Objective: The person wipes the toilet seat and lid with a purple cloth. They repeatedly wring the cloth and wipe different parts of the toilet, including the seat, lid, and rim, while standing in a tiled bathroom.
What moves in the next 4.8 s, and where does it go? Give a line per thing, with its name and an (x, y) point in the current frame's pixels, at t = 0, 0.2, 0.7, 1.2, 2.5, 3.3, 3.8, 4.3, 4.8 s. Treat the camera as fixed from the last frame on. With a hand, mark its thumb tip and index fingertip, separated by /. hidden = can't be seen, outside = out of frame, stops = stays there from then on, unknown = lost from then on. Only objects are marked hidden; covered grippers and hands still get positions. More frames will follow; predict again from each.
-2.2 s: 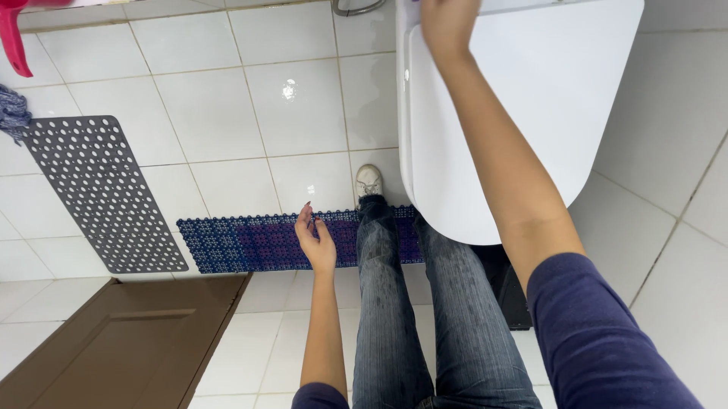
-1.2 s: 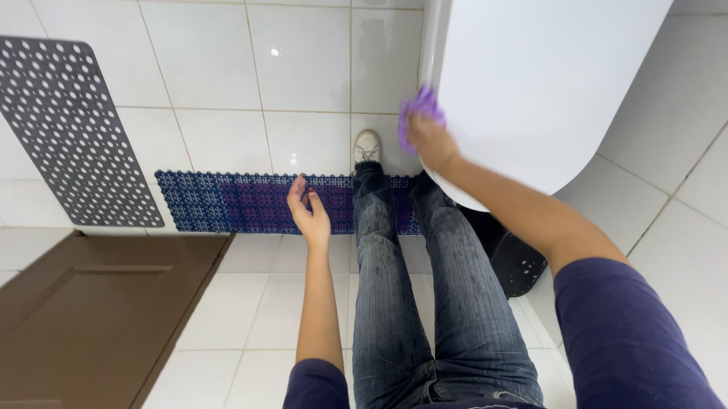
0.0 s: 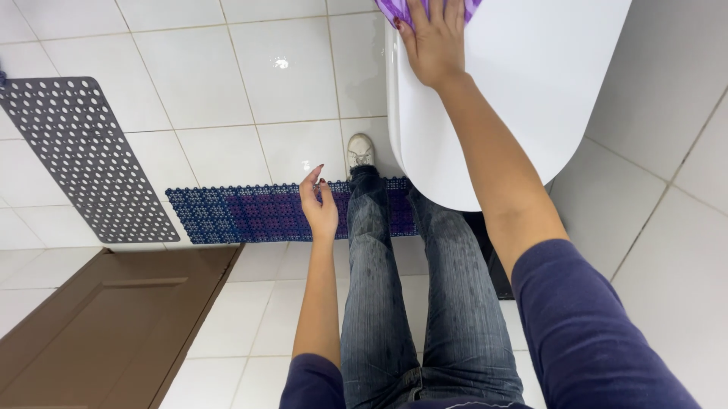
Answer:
purple striped cloth: (427, 8) (423, 38) (430, 133) hidden (351, 203) (270, 363) (332, 375) (408, 398) outside
left hand: (323, 180)/(320, 166) (326, 184)/(325, 169) (326, 169)/(327, 155) (324, 173)/(326, 161) (313, 185)/(313, 168) (303, 341)/(215, 279) (348, 379)/(330, 355) outside/(321, 360) (273, 386)/(312, 367)
right hand: (405, 28)/outside (401, 77)/(402, 37) (420, 168)/(412, 142) unknown

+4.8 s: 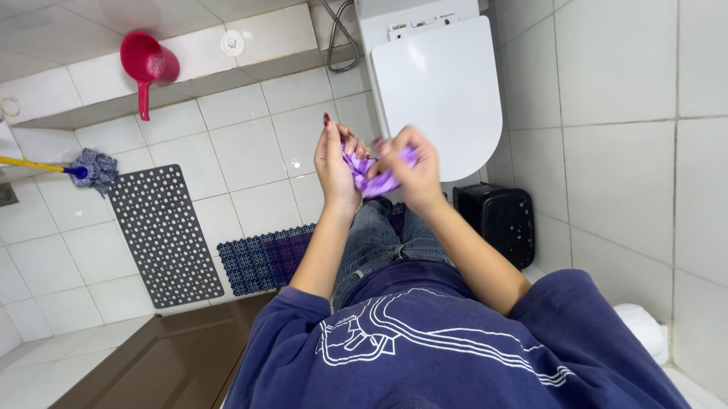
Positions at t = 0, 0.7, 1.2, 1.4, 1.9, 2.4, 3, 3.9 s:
purple striped cloth: (373, 173) (374, 163) (335, 189) (322, 183) (293, 170) (266, 159) (258, 150) (276, 193)
left hand: (336, 126)/(355, 127) (345, 160)/(365, 148) (277, 176)/(305, 168) (370, 217)/(358, 195) (382, 196)/(354, 198) (212, 149)/(242, 152) (204, 146)/(222, 141) (236, 105)/(242, 147)
right hand: (382, 156)/(394, 156) (363, 154)/(378, 152) (362, 124)/(357, 165) (331, 123)/(344, 155) (250, 178)/(290, 186) (240, 119)/(246, 137) (270, 150)/(234, 139) (271, 206)/(290, 220)

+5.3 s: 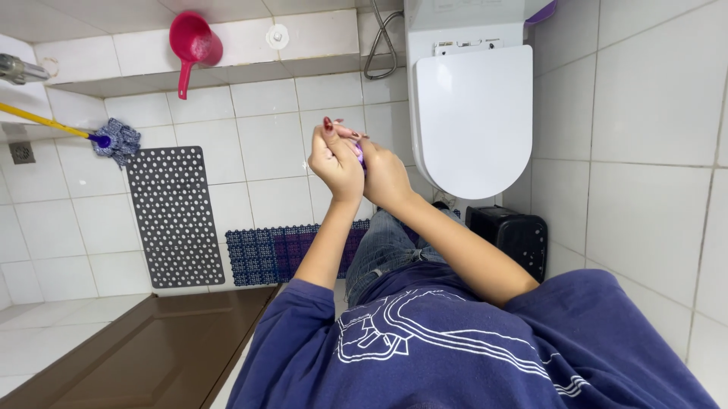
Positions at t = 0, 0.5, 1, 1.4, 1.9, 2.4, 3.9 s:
purple striped cloth: (359, 152) (351, 192) (347, 186) (377, 158) (428, 174) (521, 198) (551, 154)
left hand: (321, 124)/(342, 136) (344, 110)/(350, 148) (355, 109)/(347, 146) (371, 150)/(371, 124) (412, 162)/(401, 160) (468, 208)/(467, 174) (506, 141)/(502, 141)
right hand: (356, 168)/(361, 147) (333, 215)/(348, 210) (333, 209)/(353, 203) (371, 184)/(381, 167) (460, 172)/(457, 173) (512, 212)/(523, 198) (602, 167)/(604, 162)

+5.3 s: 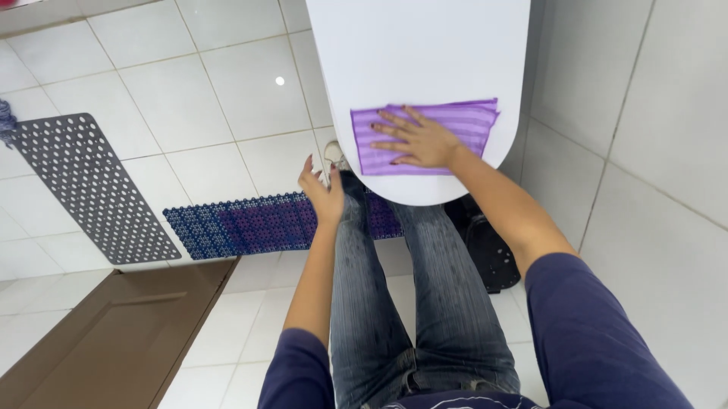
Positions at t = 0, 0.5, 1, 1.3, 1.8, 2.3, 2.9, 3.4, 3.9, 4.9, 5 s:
purple striped cloth: (424, 136) (420, 56) (504, 108) (431, 52) (411, 165) (398, 133) (383, 96) (405, 156) (474, 75) (467, 41) (465, 70)
white toilet lid: (423, 70) (423, 70) (423, 70) (423, 70) (423, 70) (423, 70) (423, 70) (423, 70) (423, 70) (408, 70) (401, 70)
left hand: (334, 168)/(309, 157) (309, 175)/(295, 166) (307, 169)/(297, 158) (303, 175)/(294, 164) (306, 175)/(297, 165) (285, 197)/(273, 189) (281, 217)/(265, 213) (284, 218)/(271, 211) (303, 190)/(306, 183) (357, 146)/(358, 162) (357, 145)/(358, 162)
right hand: (390, 164)/(368, 140) (390, 40)/(411, 5) (484, 106)/(506, 76) (395, 20)/outside (380, 181)/(362, 159) unknown

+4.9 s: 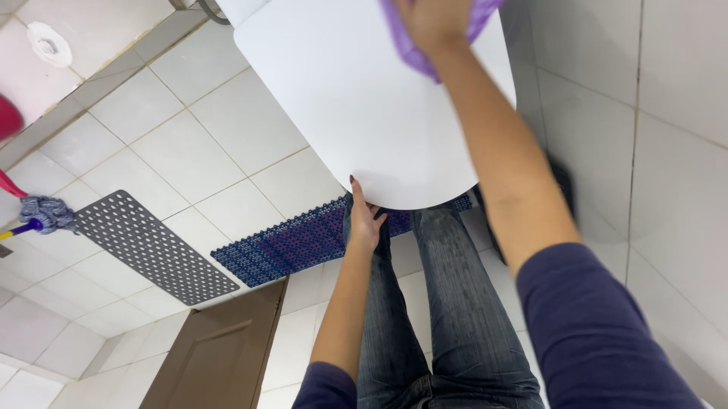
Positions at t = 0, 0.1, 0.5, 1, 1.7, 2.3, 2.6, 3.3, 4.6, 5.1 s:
purple striped cloth: (438, 28) (447, 61) (473, 158) (472, 187) (294, 149) outside outside outside (441, 152) (458, 43)
white toilet lid: (381, 85) (373, 87) (377, 83) (401, 83) (375, 82) (311, 83) (148, 76) outside outside outside
left hand: (351, 182)/(364, 188) (351, 181)/(363, 188) (364, 175)/(368, 184) (363, 188)/(368, 200) (204, 184)/(255, 158) (109, 152)/(192, 122) (64, 115)/(167, 111) (107, 226)/(190, 202) (304, 171)/(318, 164) (278, 181)/(303, 171)

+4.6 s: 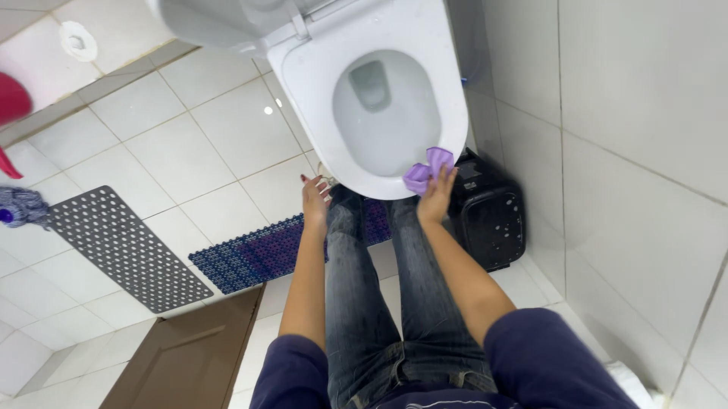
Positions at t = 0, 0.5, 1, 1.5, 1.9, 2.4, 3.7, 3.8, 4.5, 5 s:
purple striped cloth: (429, 170) (446, 84) (335, 28) (338, 131) (407, 172) (475, 166) (384, 377) (407, 389) (448, 267) (533, 320)
left hand: (309, 182)/(320, 177) (286, 188)/(307, 182) (275, 211)/(296, 201) (268, 209)/(290, 198) (274, 209)/(296, 203) (317, 196)/(324, 190) (299, 266)/(328, 233) (318, 267)/(359, 241) (421, 261)/(437, 252) (479, 269)/(517, 256)
right hand: (432, 177)/(445, 163) (435, 89)/(465, 68) (318, 37)/(342, 8) (327, 157)/(310, 136) (411, 196)/(389, 188) (478, 180)/(483, 170) (332, 386)/(374, 373) (330, 407)/(367, 399) (481, 252)/(433, 242) (514, 326)/(518, 313)

